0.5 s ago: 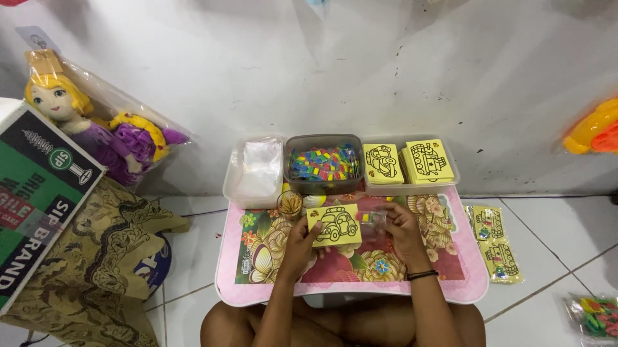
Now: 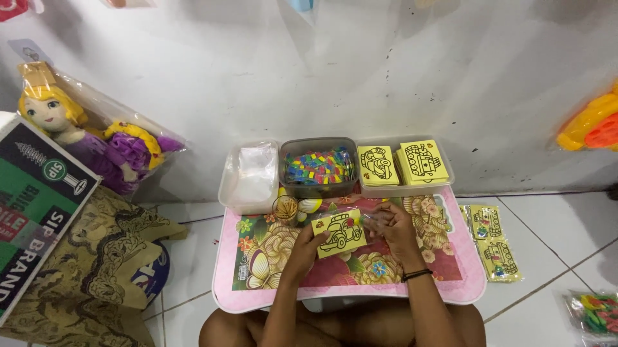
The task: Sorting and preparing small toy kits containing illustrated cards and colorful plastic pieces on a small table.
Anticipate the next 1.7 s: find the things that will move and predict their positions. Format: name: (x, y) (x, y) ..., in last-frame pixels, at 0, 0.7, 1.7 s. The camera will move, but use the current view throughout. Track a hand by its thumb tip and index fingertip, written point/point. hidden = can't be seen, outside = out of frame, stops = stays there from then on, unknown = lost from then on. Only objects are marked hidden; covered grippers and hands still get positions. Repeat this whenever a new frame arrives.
yellow card with car drawing: (339, 232) (349, 243) (347, 247)
small clear bag with colorful pieces: (372, 224) (363, 240) (357, 245)
left hand: (323, 234)/(326, 222) (335, 241)/(342, 237) (340, 242)/(342, 239)
right hand: (365, 222)/(373, 211) (364, 241)/(362, 225) (361, 249)/(358, 229)

